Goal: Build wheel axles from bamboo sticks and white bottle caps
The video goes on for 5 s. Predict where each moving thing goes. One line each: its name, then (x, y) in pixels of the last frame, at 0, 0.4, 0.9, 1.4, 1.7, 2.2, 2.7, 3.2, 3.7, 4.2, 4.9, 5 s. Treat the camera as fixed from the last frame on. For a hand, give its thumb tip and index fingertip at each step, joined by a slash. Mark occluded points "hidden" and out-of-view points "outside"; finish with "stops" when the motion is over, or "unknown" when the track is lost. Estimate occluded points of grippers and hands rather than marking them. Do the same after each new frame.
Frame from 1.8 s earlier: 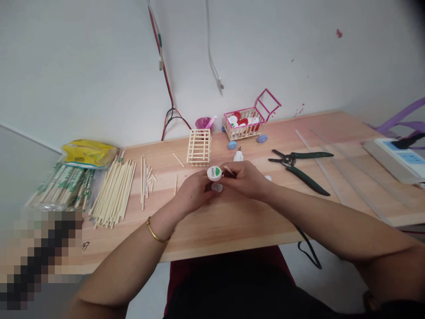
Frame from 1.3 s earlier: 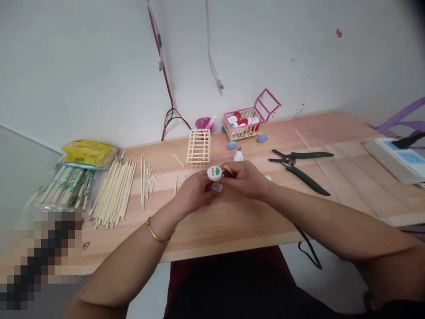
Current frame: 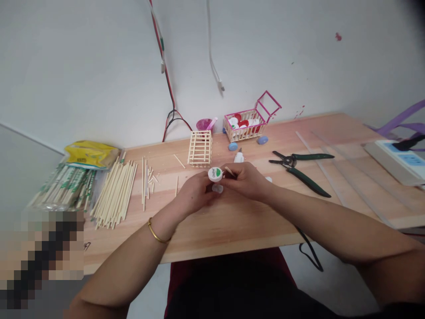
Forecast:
bamboo axle with two white cap wheels: (216, 181) (216, 181) (217, 181) (217, 181) (217, 181) (216, 180) (216, 181) (216, 180) (216, 179) (216, 179) (212, 173) (212, 173)
right hand: (216, 181)/(221, 184) (216, 180)/(221, 184) (216, 181)/(222, 184) (216, 180)/(221, 184) (216, 181)/(222, 184) (218, 184)/(222, 184) (219, 185)/(217, 180) (219, 187)/(224, 181) (217, 181)/(223, 184) (216, 182)/(225, 185) (214, 176)/(214, 177) (214, 176)/(214, 178)

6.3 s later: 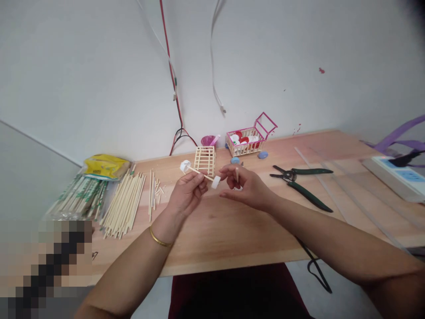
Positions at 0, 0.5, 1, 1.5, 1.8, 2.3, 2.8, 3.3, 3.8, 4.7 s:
bamboo axle with two white cap wheels: (201, 174) (204, 175) (204, 176) (215, 186) (217, 187) (224, 174) (226, 175) (225, 176) (223, 176) (217, 191)
bamboo axle stick: (237, 176) (237, 179) (236, 178) (237, 183) (237, 183) (243, 174) (243, 173) (242, 173) (243, 174) (238, 185)
short bamboo stick: (185, 173) (185, 173) (185, 173) (185, 173) (185, 173) (185, 173) (186, 176) (174, 179) (160, 181) (160, 181)
short bamboo stick: hidden hidden hidden hidden hidden (180, 209) (181, 177) hidden hidden hidden
left hand: (205, 175)/(206, 176) (207, 177)/(209, 176) (208, 177)/(209, 176) (220, 190)/(223, 187) (223, 192)/(225, 188) (183, 197)/(171, 207) (186, 173)/(176, 176) (163, 184)/(162, 183) (181, 227)/(179, 235) (218, 190)/(217, 190)
right hand: (221, 196)/(220, 173) (219, 190)/(220, 180) (219, 189)/(220, 179) (223, 189)/(223, 189) (223, 194)/(223, 196) (228, 182)/(229, 185) (228, 182)/(230, 185) (228, 183)/(230, 185) (227, 182)/(229, 184) (224, 192)/(223, 197)

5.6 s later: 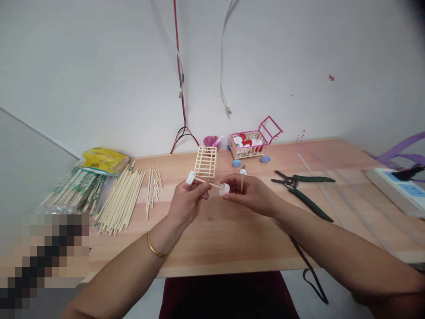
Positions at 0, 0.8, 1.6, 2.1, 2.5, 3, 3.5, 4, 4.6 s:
bamboo axle with two white cap wheels: (208, 183) (208, 183) (196, 177) (216, 193) (223, 186) (230, 178) (218, 189) (210, 196) (198, 193)
bamboo axle stick: (242, 185) (241, 184) (244, 180) (239, 191) (244, 184) (248, 177) (238, 184) (233, 186) (225, 194)
left hand: (209, 185)/(207, 185) (209, 184)/(208, 185) (199, 176)/(192, 181) (221, 194)/(219, 196) (211, 187)/(208, 183) (197, 176)/(187, 166) (215, 189)/(215, 194) (214, 195)/(209, 198) (202, 194)/(199, 190)
right hand: (224, 197)/(221, 186) (224, 196)/(219, 186) (226, 187)/(224, 182) (221, 199)/(220, 197) (225, 190)/(225, 191) (229, 181)/(231, 182) (218, 195)/(221, 193) (220, 195)/(219, 189) (223, 196)/(219, 197)

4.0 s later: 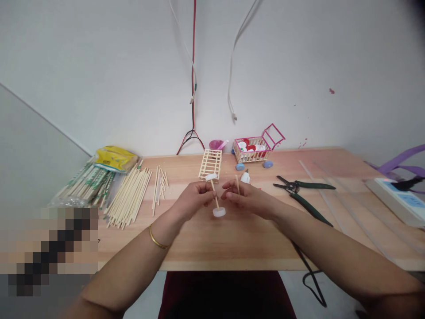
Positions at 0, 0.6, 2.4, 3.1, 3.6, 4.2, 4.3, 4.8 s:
bamboo axle with two white cap wheels: (215, 195) (204, 192) (185, 181) (217, 201) (219, 205) (201, 179) (192, 173) (189, 178)
bamboo axle stick: (238, 187) (230, 195) (232, 197) (239, 181) (238, 184) (237, 181) (237, 182) (234, 192)
left hand: (219, 194)/(215, 197) (208, 193)/(205, 189) (190, 179)/(183, 177) (219, 204)/(215, 197) (222, 208)/(218, 202) (204, 179)/(200, 176) (195, 173)/(191, 171) unknown
right hand: (225, 195)/(224, 190) (227, 196)/(223, 197) (233, 199)/(228, 193) (232, 189)/(225, 184) (230, 195)/(225, 190) (233, 184)/(229, 178) (234, 186)/(230, 181) (232, 194)/(225, 188)

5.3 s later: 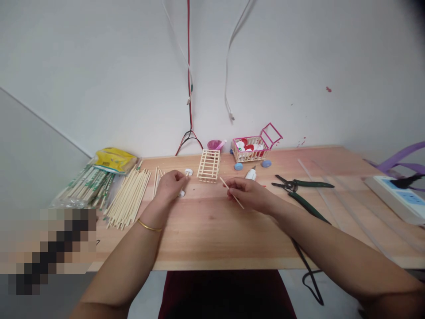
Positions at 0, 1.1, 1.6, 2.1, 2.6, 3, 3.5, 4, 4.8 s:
bamboo axle stick: (232, 193) (229, 195) (230, 195) (233, 198) (219, 197) (218, 195) (216, 197) (211, 184) (202, 210)
white bottle cap: hidden hidden hidden hidden (244, 146) (242, 145) (241, 147) (226, 185) (222, 195)
left hand: (188, 178)/(184, 181) (206, 175)/(208, 174) (205, 176)/(207, 179) (222, 195)/(223, 197) (217, 199)/(218, 202) (216, 199)/(218, 202) (216, 199)/(217, 202) (213, 189)/(215, 193) (228, 204)/(224, 192)
right hand: (229, 192)/(224, 190) (227, 195)/(222, 194) (227, 195)/(223, 192) (226, 191)/(231, 193) (246, 152)/(244, 155) (240, 144)/(247, 150) (244, 146)/(243, 147) (231, 192)/(223, 182) (227, 199)/(228, 191)

